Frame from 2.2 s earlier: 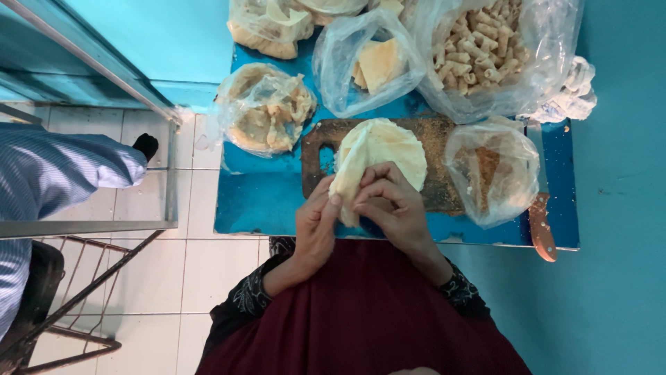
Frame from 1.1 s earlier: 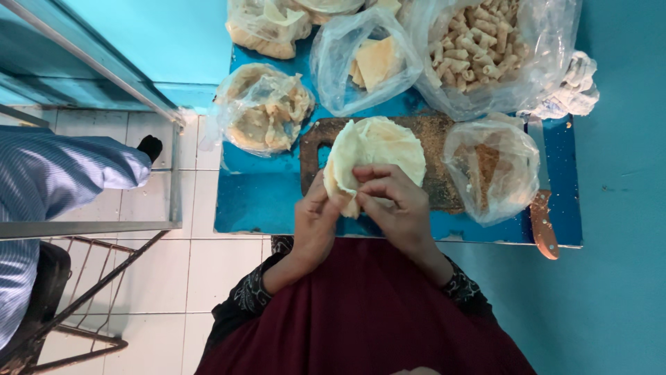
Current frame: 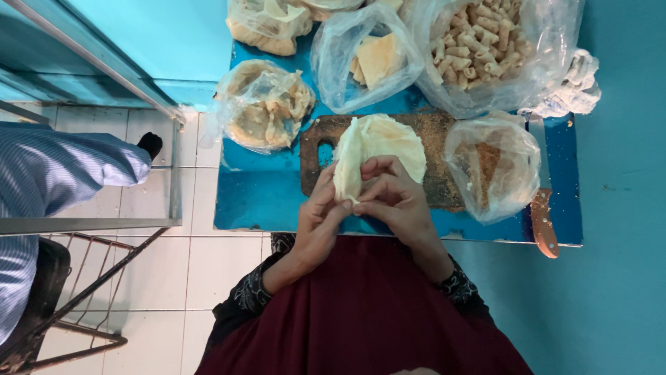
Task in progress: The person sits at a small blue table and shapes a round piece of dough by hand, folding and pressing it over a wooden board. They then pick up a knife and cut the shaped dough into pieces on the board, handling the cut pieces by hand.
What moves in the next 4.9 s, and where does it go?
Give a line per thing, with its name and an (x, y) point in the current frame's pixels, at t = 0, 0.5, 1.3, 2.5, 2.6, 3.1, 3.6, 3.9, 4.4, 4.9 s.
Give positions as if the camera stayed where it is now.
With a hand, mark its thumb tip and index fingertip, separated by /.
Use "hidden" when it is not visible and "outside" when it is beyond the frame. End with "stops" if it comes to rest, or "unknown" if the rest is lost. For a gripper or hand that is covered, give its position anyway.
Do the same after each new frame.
thin bunch of round dough wrappers: (348, 165) (344, 163) (351, 186) (344, 185) (338, 181) (350, 193) (327, 192) (294, 191) (261, 184) (271, 185)
thin round dough wrapper: hidden hidden hidden hidden hidden hidden (377, 191) (412, 182) (370, 155) (373, 156)
left hand: (349, 204)/(357, 178) (356, 203)/(354, 172) (338, 192)/(346, 180) (324, 183)/(326, 172) (326, 187)/(330, 173) (343, 187)/(343, 175) (307, 181)/(310, 176) (249, 182)/(249, 174) (225, 182)/(226, 174) (238, 181)/(241, 172)
right hand: (356, 210)/(362, 203) (360, 201)/(358, 197) (363, 188)/(370, 186) (385, 168)/(390, 161) (393, 173)/(382, 159) (370, 176)/(378, 164) (390, 175)/(383, 156) (469, 164)/(443, 152) (386, 178)/(376, 169) (369, 208)/(369, 183)

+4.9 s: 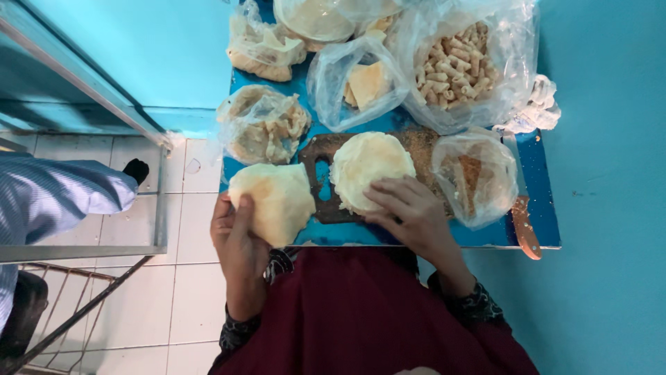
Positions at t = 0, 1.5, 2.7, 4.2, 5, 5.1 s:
thin bunch of round dough wrappers: (275, 200) (251, 213) (273, 217) (344, 198) (344, 214) (342, 211)
thin round dough wrapper: hidden (489, 170) (378, 163) stops
left hand: (244, 197)/(246, 188) (223, 208)/(230, 197) (250, 211)/(256, 199) (330, 213)/(324, 187) (325, 207)/(338, 203) (324, 209)/(336, 206)
right hand: (370, 218)/(370, 194) (516, 158)/(497, 140) (399, 200)/(394, 184) (355, 206)/(352, 199) (366, 201)/(368, 199) (367, 199)/(369, 196)

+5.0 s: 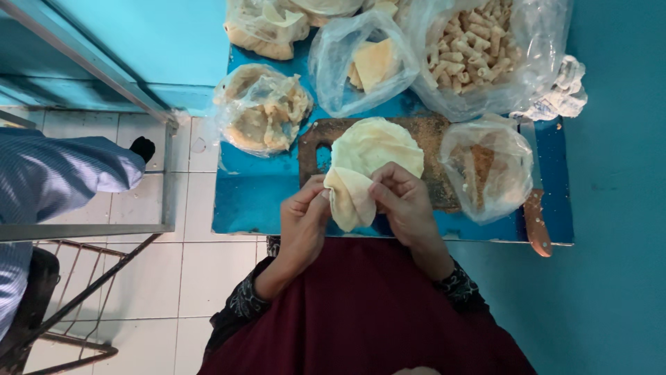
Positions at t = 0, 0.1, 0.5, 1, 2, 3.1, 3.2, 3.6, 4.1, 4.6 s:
thin bunch of round dough wrappers: (349, 198) (347, 196) (342, 193) (324, 195) (274, 193) (352, 201) (351, 198) (356, 194) (362, 184) (367, 183)
thin round dough wrapper: hidden hidden (363, 188) (381, 192) (375, 162) hidden hidden hidden hidden hidden
left hand: (329, 190)/(343, 187) (328, 192)/(341, 190) (334, 194)/(334, 186) (296, 193)/(300, 188) (242, 192)/(251, 182) (323, 195)/(344, 183) (322, 196)/(340, 182) (334, 199)/(332, 165) (351, 199)/(351, 183) (341, 190)/(347, 181)
right hand: (373, 185)/(374, 183) (373, 183)/(375, 180) (371, 194)/(381, 175) (412, 185)/(389, 171) (378, 198)/(372, 190) (404, 156)/(418, 134) (390, 172)/(408, 155) (371, 189)/(364, 183) (369, 191)/(360, 183) (380, 186)/(372, 174)

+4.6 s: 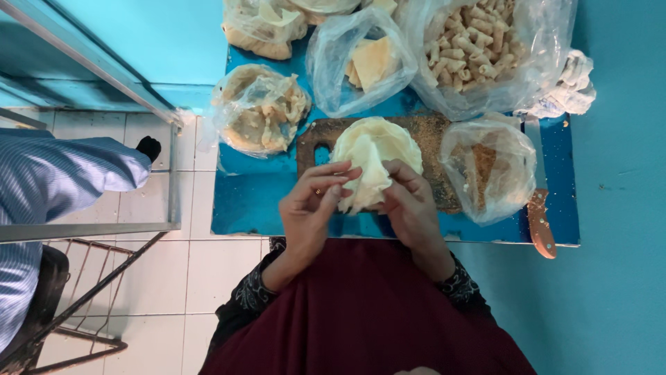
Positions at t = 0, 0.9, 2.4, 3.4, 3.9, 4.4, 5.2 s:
thin bunch of round dough wrappers: (364, 179) (329, 182) (284, 188) stops
thin round dough wrapper: hidden (397, 193) (375, 171) (349, 149) (327, 140) (370, 151) (383, 98)
left hand: (342, 186)/(347, 177) (285, 176)/(296, 178) (375, 194)/(368, 150) (321, 102)/(337, 113) (300, 109)/(318, 107) (368, 155)/(362, 147) (359, 124)/(363, 110)
right hand: (381, 182)/(374, 170) (425, 178)/(401, 164) (394, 160)/(388, 151) (392, 157)/(383, 138) (336, 185)/(350, 127) (374, 190)/(392, 107) (412, 125)/(405, 113)

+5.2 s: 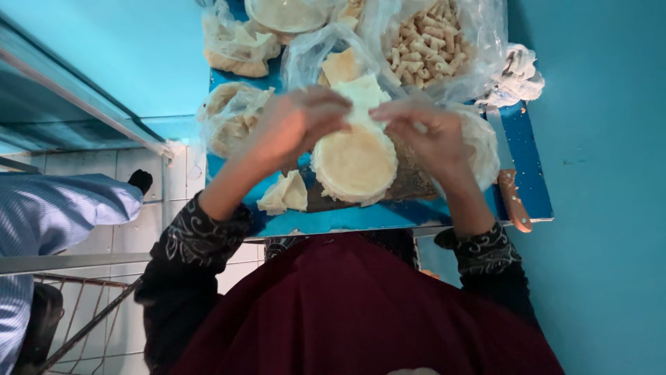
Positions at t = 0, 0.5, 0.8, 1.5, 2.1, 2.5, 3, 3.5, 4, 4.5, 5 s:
thin round dough wrapper: (360, 104) (352, 152) (354, 152) (349, 156) (348, 158) (351, 160) (350, 158) (343, 159) (345, 162) (342, 165) (334, 155)
left hand: (341, 129)/(343, 116) (342, 196)/(357, 175) (350, 190)/(355, 163) (357, 200)/(372, 158) (357, 193)/(376, 159) (356, 193)/(373, 158) (353, 200)/(367, 160) (352, 202)/(368, 168) (353, 201)/(369, 169) (351, 193)/(362, 166) (282, 204)/(279, 193)
right hand: (390, 127)/(382, 117) (390, 184)/(376, 175) (408, 169)/(387, 160) (394, 129)/(395, 120) (392, 152)/(398, 148) (395, 158)/(401, 153) (385, 201)/(384, 194) (379, 153)/(371, 129) (376, 133)/(378, 125) (388, 165)/(387, 160) (394, 179)/(392, 170)

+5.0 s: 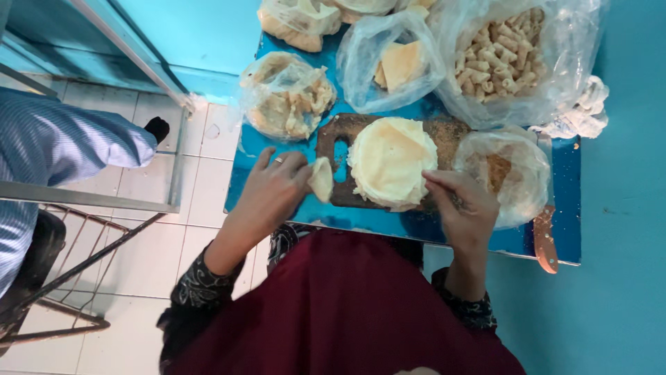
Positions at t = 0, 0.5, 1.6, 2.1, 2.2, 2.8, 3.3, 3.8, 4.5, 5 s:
thin bunch of round dough wrappers: (321, 179) (377, 171) (404, 172) (397, 177) (403, 183) (406, 187) (388, 199) (391, 190) (426, 189) (390, 170)
left hand: (309, 185)/(308, 172) (367, 180)/(360, 162) (375, 168)/(374, 155) (385, 197)/(391, 133) (397, 198)/(402, 160) (380, 192)/(387, 174) (374, 204)/(372, 197) (371, 182)/(369, 175) (371, 164)/(369, 126) (385, 156)/(382, 151)
right hand: (431, 184)/(432, 174) (392, 164)/(394, 147) (449, 153)/(453, 149) (411, 171)/(414, 163) (406, 176)/(406, 158) (417, 166)/(423, 157) (401, 196)/(408, 187) (412, 177)/(418, 171) (421, 162)/(424, 157) (398, 184)/(401, 163)

